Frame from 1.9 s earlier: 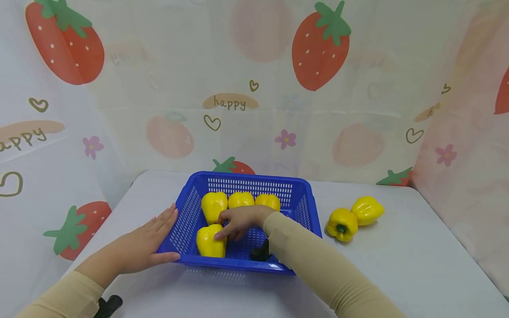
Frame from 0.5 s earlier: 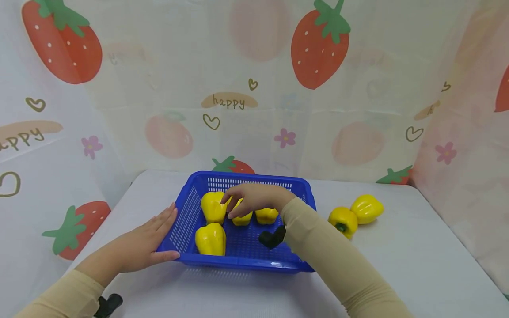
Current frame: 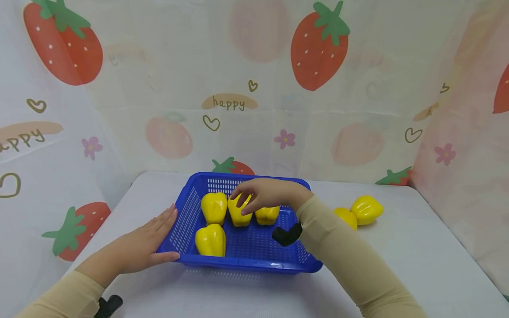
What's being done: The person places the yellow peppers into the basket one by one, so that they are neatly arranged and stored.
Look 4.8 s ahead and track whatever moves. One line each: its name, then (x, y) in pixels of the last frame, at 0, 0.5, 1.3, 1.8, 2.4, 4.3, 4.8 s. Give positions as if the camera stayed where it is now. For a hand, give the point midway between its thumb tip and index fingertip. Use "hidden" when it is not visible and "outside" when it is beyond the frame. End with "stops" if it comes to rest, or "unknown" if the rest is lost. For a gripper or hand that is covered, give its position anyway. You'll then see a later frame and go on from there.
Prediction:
yellow bell pepper: (346, 218) (346, 218) (346, 218) (346, 218) (346, 218) (341, 228) (343, 230)
right hand: (234, 205) (251, 197) (285, 185) (309, 183) (328, 198) (336, 216) (339, 219)

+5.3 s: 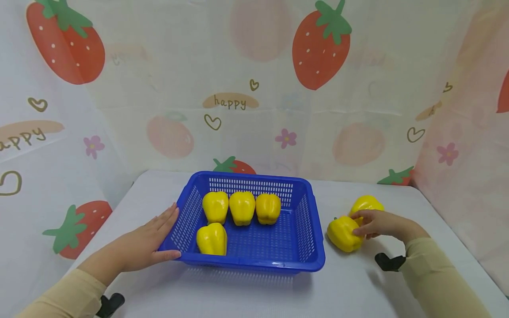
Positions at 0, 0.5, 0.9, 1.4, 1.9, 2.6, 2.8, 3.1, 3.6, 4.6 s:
yellow bell pepper: (345, 233) (345, 236) (346, 237) (344, 237) (343, 239) (345, 239) (345, 239) (346, 238) (349, 225) (336, 194)
right hand: (340, 221) (339, 223) (337, 225) (335, 226) (335, 227) (337, 228) (336, 228) (338, 227) (341, 216) (329, 188)

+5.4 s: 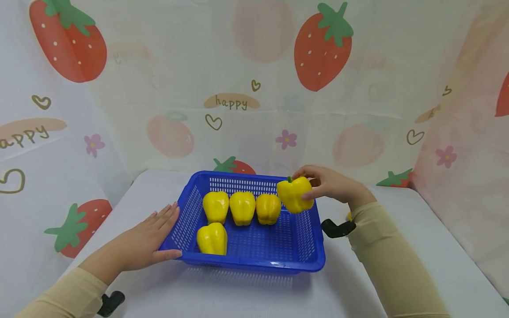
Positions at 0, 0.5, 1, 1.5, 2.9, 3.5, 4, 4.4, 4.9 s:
yellow bell pepper: (295, 194) (271, 204) (253, 214) (245, 226) (248, 241) (243, 242) (238, 242) stops
right hand: (290, 187) (267, 195) (248, 205) (241, 215) (241, 231) (242, 231) (241, 230) (241, 224) (247, 211)

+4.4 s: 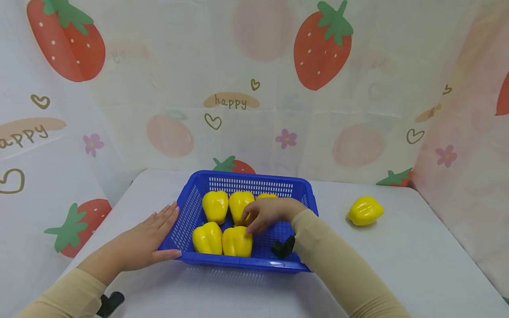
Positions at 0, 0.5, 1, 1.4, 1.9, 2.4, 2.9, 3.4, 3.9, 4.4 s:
right hand: (241, 224) (247, 210) (255, 201) (268, 190) (290, 185) (311, 183) (331, 186) (349, 190) (363, 195) (370, 199)

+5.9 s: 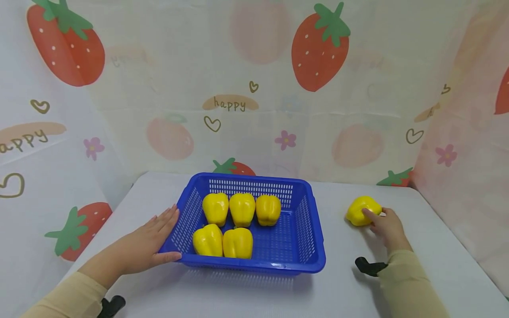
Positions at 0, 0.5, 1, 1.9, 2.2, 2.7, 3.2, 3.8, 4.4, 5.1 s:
yellow bell pepper: (363, 211) (361, 211) (360, 210) (361, 207) (361, 204) (357, 192) (345, 186) (326, 182) (301, 187) (272, 205)
right hand: (362, 206) (358, 205) (356, 205) (355, 201) (355, 197) (352, 185) (340, 180) (321, 176) (298, 182) (272, 197)

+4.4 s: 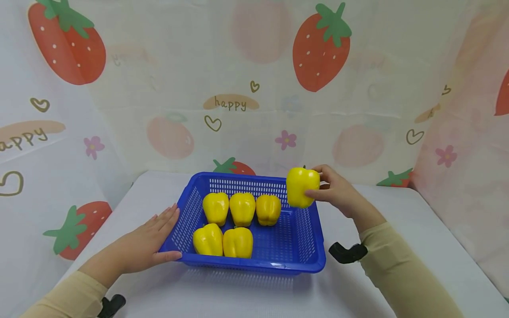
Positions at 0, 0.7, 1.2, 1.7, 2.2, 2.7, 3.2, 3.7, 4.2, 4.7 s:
yellow bell pepper: (302, 187) (273, 205) (268, 213) (264, 222) (265, 233) (269, 240) stops
right hand: (299, 182) (272, 197) (266, 204) (262, 212) (262, 221) (265, 229) (266, 232) (268, 234) (266, 227) unknown

